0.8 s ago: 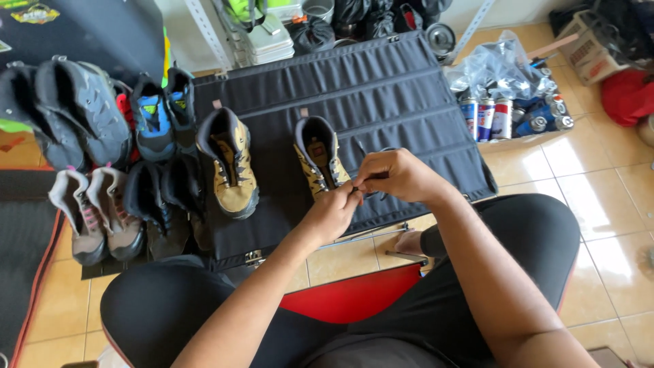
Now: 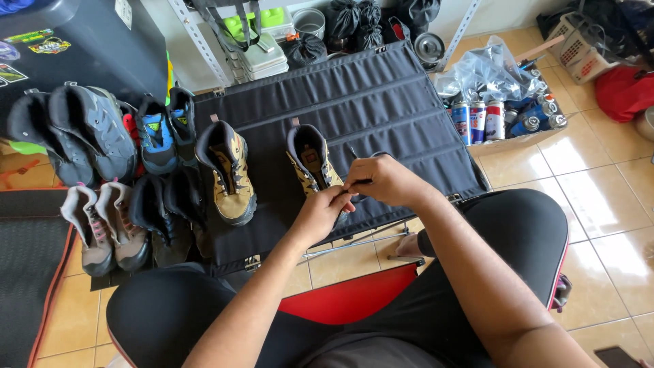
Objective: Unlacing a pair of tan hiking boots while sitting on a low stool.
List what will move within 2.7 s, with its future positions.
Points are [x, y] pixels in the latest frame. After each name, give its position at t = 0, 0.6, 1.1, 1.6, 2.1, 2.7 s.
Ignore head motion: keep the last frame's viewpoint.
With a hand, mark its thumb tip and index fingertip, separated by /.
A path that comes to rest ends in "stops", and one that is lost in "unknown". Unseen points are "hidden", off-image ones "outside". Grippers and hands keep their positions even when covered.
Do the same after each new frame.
black shoelace: [349, 188] [345, 187] [326, 186] [316, 192] [302, 207] [315, 200]
left hand: [351, 194]/[356, 203] [346, 193]/[344, 202] [322, 174]/[334, 183] [305, 171]/[317, 170] [279, 168]/[289, 172] [264, 162]/[275, 169]
right hand: [349, 189]/[347, 189] [346, 186]/[347, 189] [340, 172]/[339, 171] [322, 187]/[327, 186] [315, 216]/[318, 217] [356, 203]/[358, 208]

